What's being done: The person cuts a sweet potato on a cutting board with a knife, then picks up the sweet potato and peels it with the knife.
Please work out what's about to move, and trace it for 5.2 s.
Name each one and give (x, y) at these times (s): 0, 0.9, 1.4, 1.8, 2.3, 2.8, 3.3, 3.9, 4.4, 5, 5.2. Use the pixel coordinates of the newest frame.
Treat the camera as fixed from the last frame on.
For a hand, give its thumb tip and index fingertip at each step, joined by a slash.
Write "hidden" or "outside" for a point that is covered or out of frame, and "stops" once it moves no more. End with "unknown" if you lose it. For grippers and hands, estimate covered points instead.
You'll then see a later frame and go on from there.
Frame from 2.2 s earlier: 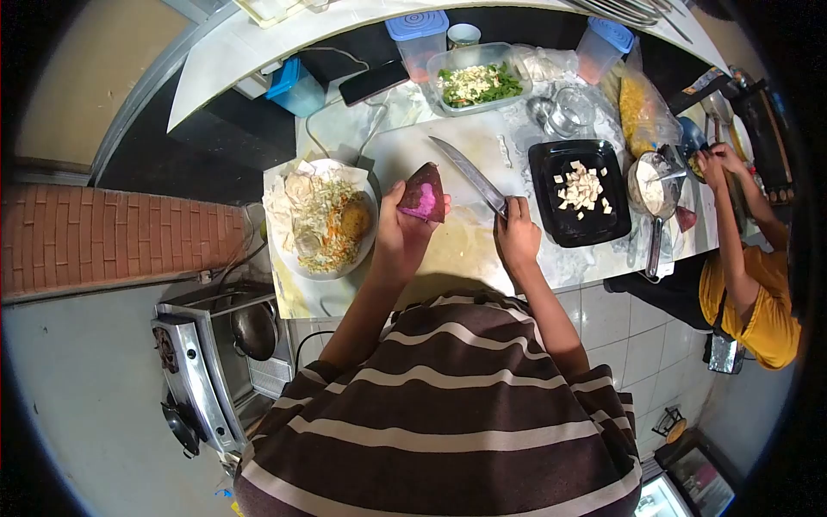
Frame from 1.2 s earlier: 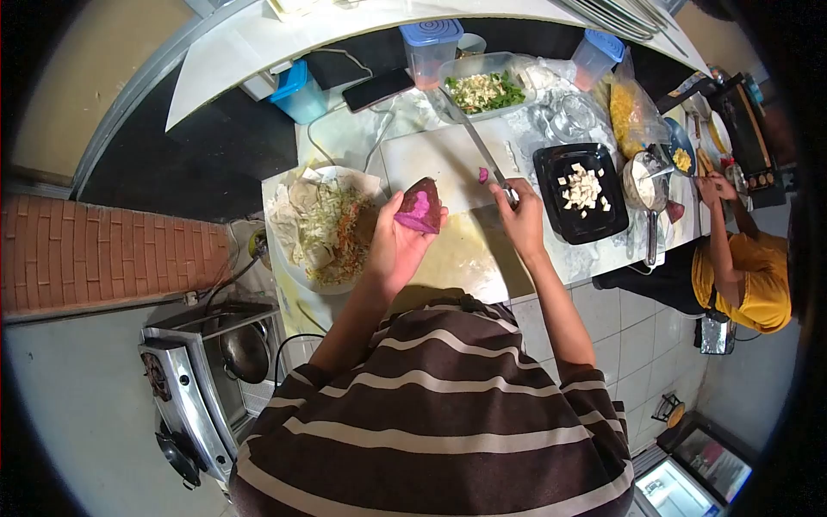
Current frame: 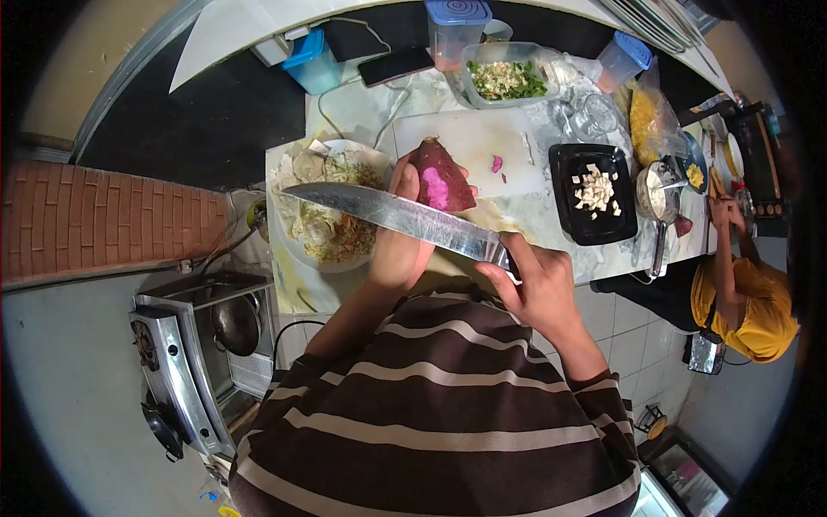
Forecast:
purple sweet potato: (441, 180) (444, 182) (445, 182) (446, 182) (446, 182) (447, 185) (456, 197) stops
large kitchen knife: (410, 220) (415, 218) (419, 220) (419, 220) (419, 219) (417, 223) (413, 235) stops

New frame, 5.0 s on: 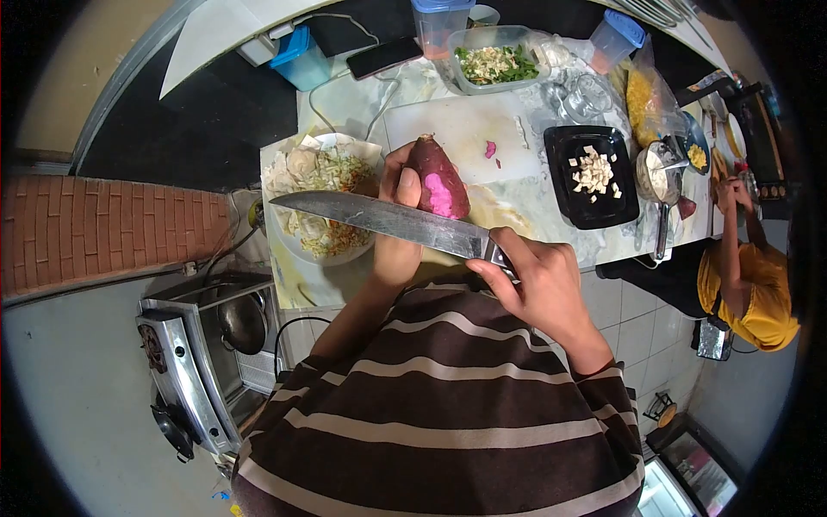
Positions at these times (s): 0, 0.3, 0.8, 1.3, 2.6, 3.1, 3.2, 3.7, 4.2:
purple sweet potato: (438, 181) (439, 179) (437, 181) (432, 179) (433, 185) (441, 188) (444, 190) (445, 200) (451, 205)
large kitchen knife: (401, 221) (400, 221) (401, 223) hidden (392, 237) (392, 236) (395, 238) (390, 255) (395, 255)
left hand: (407, 171)/(428, 147) (410, 171)/(428, 148) (401, 165)/(439, 146) (395, 165)/(434, 144) (399, 169)/(437, 147) (409, 170)/(442, 146) (414, 172)/(447, 150) (414, 183)/(452, 161) (417, 189)/(459, 165)

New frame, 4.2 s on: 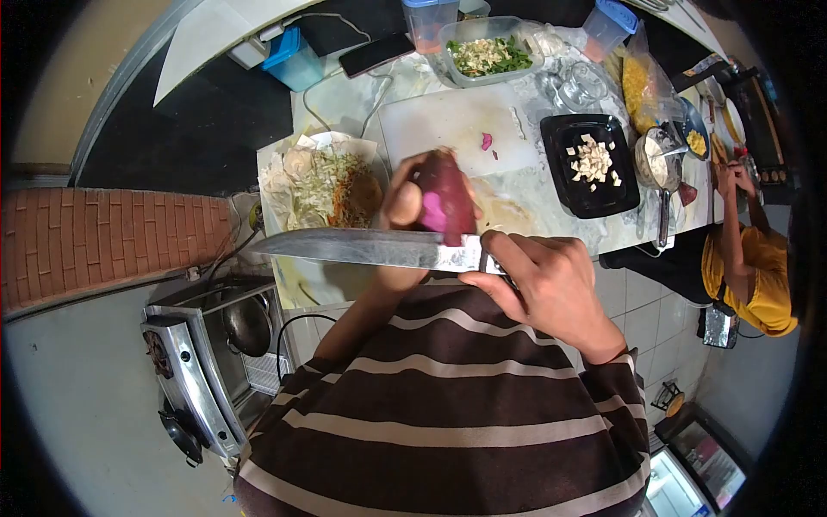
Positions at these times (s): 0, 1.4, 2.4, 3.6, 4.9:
purple sweet potato: (445, 196) (444, 202) (441, 203) (457, 225) (439, 176)
large kitchen knife: (389, 249) (398, 242) (398, 235) (405, 204) (451, 110)
left hand: (408, 181)/(451, 156) (405, 185)/(430, 173) (408, 199)/(421, 185) (424, 213)/(437, 192) (413, 165)/(434, 160)
right hand: (468, 279)/(500, 252) (475, 277)/(507, 256) (475, 273)/(508, 256) (481, 253)/(507, 227) (484, 151)/(498, 150)

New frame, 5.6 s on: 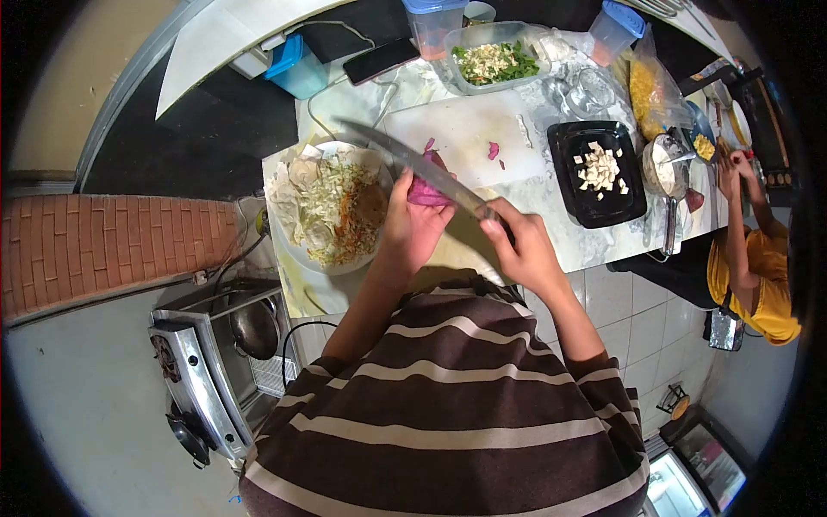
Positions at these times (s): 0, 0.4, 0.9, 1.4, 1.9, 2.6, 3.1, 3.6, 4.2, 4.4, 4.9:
purple sweet potato: (430, 181) (436, 181) (437, 184) (438, 184) (438, 181) (436, 187) (437, 193) (438, 195) (448, 202) stops
large kitchen knife: (428, 172) (422, 218) (420, 220) (423, 220) (420, 221) (410, 227) (399, 233) (391, 229) (399, 232) stops
left hand: (405, 168)/(434, 163) (405, 165)/(449, 166) (404, 166)/(449, 168) (409, 167)/(450, 167) (405, 168)/(446, 158) (406, 172)/(441, 161) (406, 179)/(443, 165) (410, 183)/(447, 166) (418, 189)/(454, 172) (425, 191)/(460, 172) (423, 189)/(461, 179)
right hand: (483, 222)/(486, 216) (488, 258)/(504, 242) (486, 261)/(504, 245) (487, 261)/(507, 248) (483, 264)/(507, 252) (477, 263)/(503, 253) (467, 268)/(492, 254) (458, 269)/(485, 255) (467, 273)/(490, 253) (470, 271)/(488, 239) (467, 266)/(486, 234)

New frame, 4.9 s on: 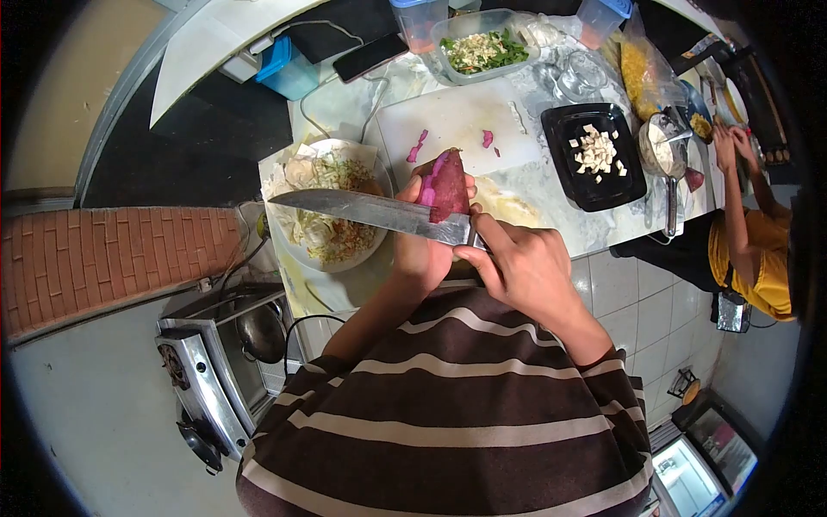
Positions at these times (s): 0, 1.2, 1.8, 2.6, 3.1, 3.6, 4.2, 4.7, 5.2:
purple sweet potato: (443, 186) (440, 188) (443, 200) (442, 193) (442, 192) (442, 191) (444, 202) (442, 198) (448, 204)
large kitchen knife: (392, 216) (405, 209) (408, 208) (410, 207) (414, 210) (412, 213) (415, 212) (415, 212) (417, 197)
left hand: (414, 177)/(453, 165) (410, 183)/(443, 162) (412, 188)/(438, 167) (405, 182)/(435, 164) (407, 182)/(430, 164) (407, 184)/(427, 168) (412, 189)/(430, 173) (410, 184)/(432, 169) (415, 188)/(437, 175)
right hand: (463, 251)/(481, 218) (481, 246)/(508, 232) (481, 242)/(508, 227) (486, 247)/(512, 237) (485, 251)/(513, 240) (484, 254)/(511, 244) (485, 253)/(513, 242) (488, 254)/(518, 245) (487, 244)/(515, 236)

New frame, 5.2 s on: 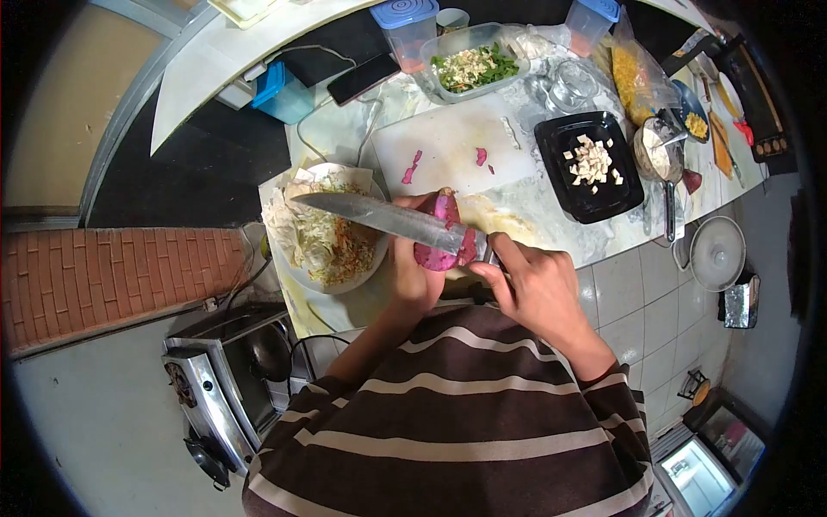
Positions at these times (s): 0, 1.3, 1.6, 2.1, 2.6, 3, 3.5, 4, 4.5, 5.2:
purple sweet potato: (438, 229) (426, 216) (421, 203) (406, 209) (412, 211) (413, 195) (473, 178) (454, 194) (444, 176) (487, 112)
large kitchen knife: (407, 224) (403, 237) (396, 248) (457, 153) (468, 144) (468, 131) (495, 141) (478, 139) (489, 147) (488, 157)
left hand: (405, 214)/(427, 200) (387, 207)/(430, 189) (379, 202)/(425, 178) (383, 201)/(407, 191) (392, 202)/(411, 195) (407, 190)/(407, 178) (468, 172)/(464, 159) (446, 186)/(446, 174) (422, 164)/(439, 158) (460, 112)/(484, 94)
right hand: (477, 267)/(504, 258) (475, 275)/(502, 263) (470, 284)/(494, 265) (493, 190)/(498, 179) (497, 187)/(493, 167) (500, 174)/(509, 140) (518, 180)/(516, 150) (507, 178)/(496, 144) (523, 185)/(524, 159) (559, 193)/(574, 163)

